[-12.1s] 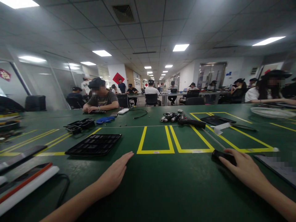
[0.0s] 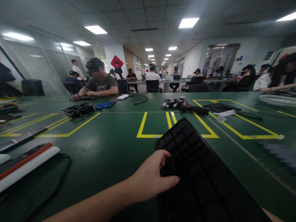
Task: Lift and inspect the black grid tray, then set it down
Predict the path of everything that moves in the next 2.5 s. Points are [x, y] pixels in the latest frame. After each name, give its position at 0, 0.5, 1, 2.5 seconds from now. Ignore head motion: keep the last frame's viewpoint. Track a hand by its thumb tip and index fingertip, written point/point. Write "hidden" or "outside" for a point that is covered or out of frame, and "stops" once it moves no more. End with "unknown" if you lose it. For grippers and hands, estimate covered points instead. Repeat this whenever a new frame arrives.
black grid tray: [201, 176] [123, 119] [96, 127] [99, 129]
left hand: [176, 180]/[171, 159] [121, 122]/[113, 126] [103, 124]/[98, 128] [101, 120]/[99, 120]

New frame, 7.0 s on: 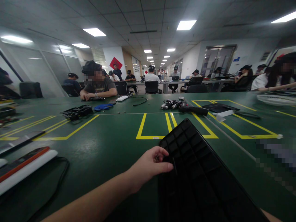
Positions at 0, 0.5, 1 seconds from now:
black grid tray: [199, 176] [196, 170] [97, 125]
left hand: [171, 167]/[168, 157] [164, 169]/[161, 156] [106, 125]/[95, 131]

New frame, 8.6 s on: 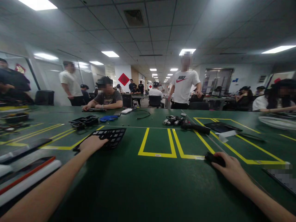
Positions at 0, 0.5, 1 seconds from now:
black grid tray: [125, 156] [98, 141] [98, 141]

